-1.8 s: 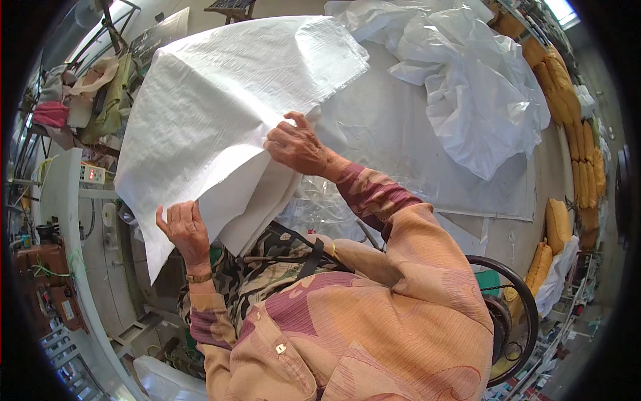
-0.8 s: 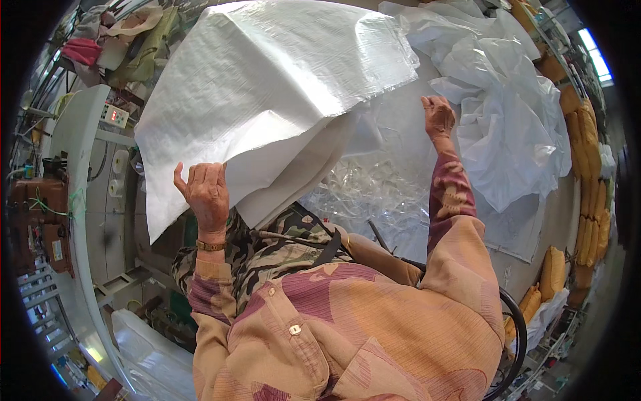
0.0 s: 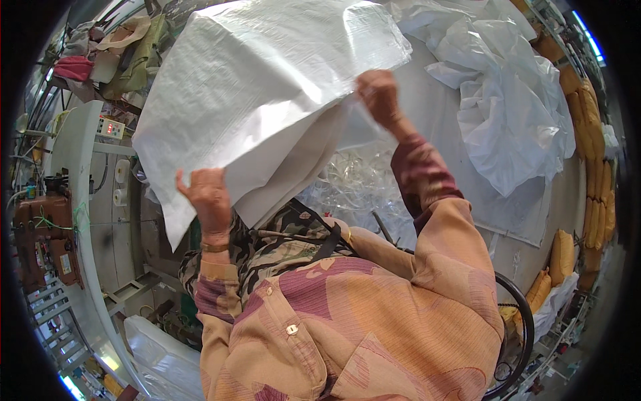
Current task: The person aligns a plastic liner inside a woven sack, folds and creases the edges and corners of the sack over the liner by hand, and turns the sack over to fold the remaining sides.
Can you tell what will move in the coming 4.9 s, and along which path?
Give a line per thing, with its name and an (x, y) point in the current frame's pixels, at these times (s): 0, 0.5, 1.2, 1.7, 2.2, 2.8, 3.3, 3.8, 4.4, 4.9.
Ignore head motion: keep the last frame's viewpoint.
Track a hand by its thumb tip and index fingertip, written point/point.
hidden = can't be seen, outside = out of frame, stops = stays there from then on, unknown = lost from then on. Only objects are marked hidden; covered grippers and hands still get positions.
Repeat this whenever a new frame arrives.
white woven sack: (262, 90) (260, 84) (262, 76) (255, 76) (230, 96) (217, 103) (241, 100) (275, 92) (246, 105) (257, 102)
left hand: (221, 171)/(222, 175) (218, 180)/(215, 182) (251, 146)/(241, 129) (257, 137)/(257, 133) (272, 133)/(266, 127) (273, 121)/(268, 127) (210, 187)/(206, 197) (175, 316)/(176, 320) (210, 206)/(209, 207) (214, 195)/(219, 196)
right hand: (359, 85)/(360, 85) (397, 76)/(391, 84) (287, 80)/(287, 76) (278, 150)/(265, 130) (295, 124)/(290, 118) (286, 128)/(281, 125) outside (439, 6)/(434, 2) (421, 47)/(412, 50) (404, 39)/(405, 34)

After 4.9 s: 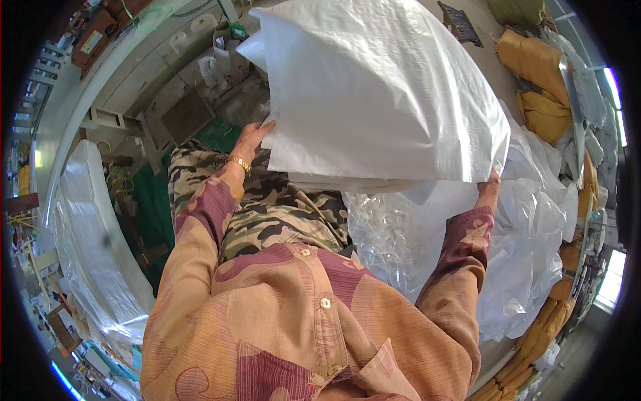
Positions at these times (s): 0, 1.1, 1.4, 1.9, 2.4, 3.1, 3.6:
white woven sack: (376, 95) (371, 98) (371, 100) (358, 96) (382, 82) outside (404, 6)
left hand: (273, 122)/(271, 126) (274, 110)/(268, 112) (278, 117)/(269, 120) (255, 107)/(262, 104) (236, 75)/(247, 71) outside unknown
right hand: (499, 162)/(501, 159) (489, 158)/(484, 166) (484, 158)/(478, 165) (393, 174)/(384, 177) (466, 155)/(451, 135) (573, 138)/(567, 122) unknown

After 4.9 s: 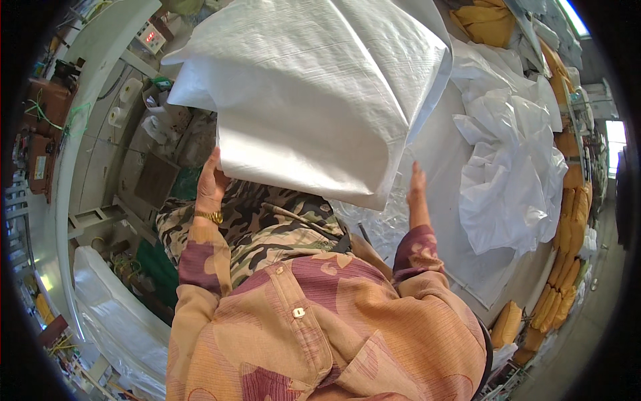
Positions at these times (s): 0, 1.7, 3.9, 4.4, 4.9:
white woven sack: (316, 95) (342, 98) (336, 87) (304, 91) (315, 104)
left hand: (218, 149)/(228, 144) (185, 108)/(185, 110) (233, 139)/(224, 131) (258, 177)/(256, 168) (251, 181)/(254, 178)
right hand: (416, 160)/(414, 168) (437, 134)/(437, 128) (456, 85)/(458, 85) (418, 140)/(408, 129) outside

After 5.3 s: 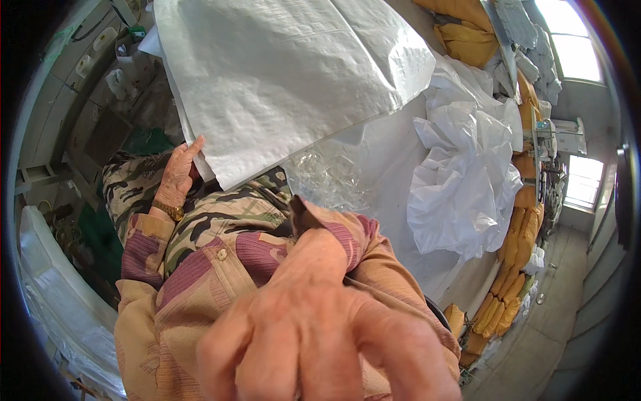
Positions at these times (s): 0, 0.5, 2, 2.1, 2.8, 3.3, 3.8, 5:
white woven sack: (285, 75) (282, 76) (288, 82) (288, 83) (283, 90) stops
left hand: (203, 138)/(208, 140) (208, 137)/(212, 144) (232, 143)/(233, 145) (232, 143)/(233, 145) (236, 152)/(235, 148) (235, 155)/(232, 151) (229, 148)/(225, 149) (229, 149)/(229, 146)
right hand: (365, 397)/outside (258, 178)/(246, 159) (246, 144)/(245, 146) (246, 143)/(246, 145) (245, 151)/(247, 148) (264, 136)/(268, 140) (363, 165)/(368, 165) (246, 151)/(247, 150)

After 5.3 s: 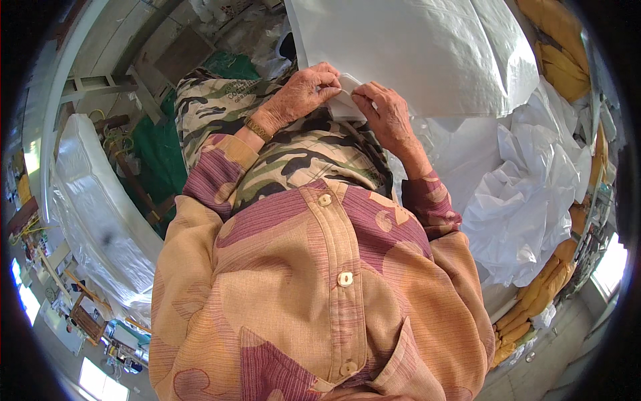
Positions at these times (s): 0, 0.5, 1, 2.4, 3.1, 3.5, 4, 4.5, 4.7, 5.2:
right hand: (357, 99)/(357, 98) (350, 100)/(356, 98) (348, 96)/(358, 93) (356, 119)/(356, 110) (352, 99)/(355, 95) (345, 97)/(351, 93) (364, 88)/(372, 94) (366, 100)/(368, 96) (360, 103)/(363, 98) (359, 95)/(361, 93)

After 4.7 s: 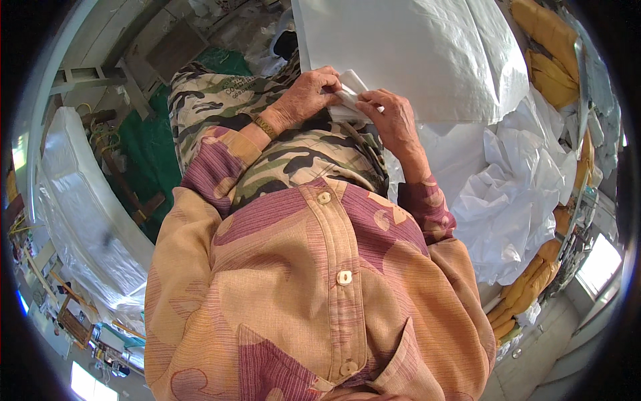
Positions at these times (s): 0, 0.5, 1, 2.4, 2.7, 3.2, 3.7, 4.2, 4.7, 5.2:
left hand: (339, 101)/(336, 91) (342, 100)/(340, 92) (342, 101)/(338, 92) (346, 97)/(341, 93) (348, 97)/(343, 93) (350, 90)/(344, 84) (351, 86)/(346, 83) (350, 89)/(346, 86) (344, 85)/(336, 84) (337, 96)/(337, 86)
right hand: (361, 104)/(364, 100) (361, 97)/(363, 95) (355, 100)/(358, 95) (353, 98)/(359, 96) (357, 91)/(367, 94) (415, 130)/(418, 138) (377, 98)/(389, 102) (370, 95)/(373, 95) (431, 127)/(436, 135) (354, 125)/(357, 115)

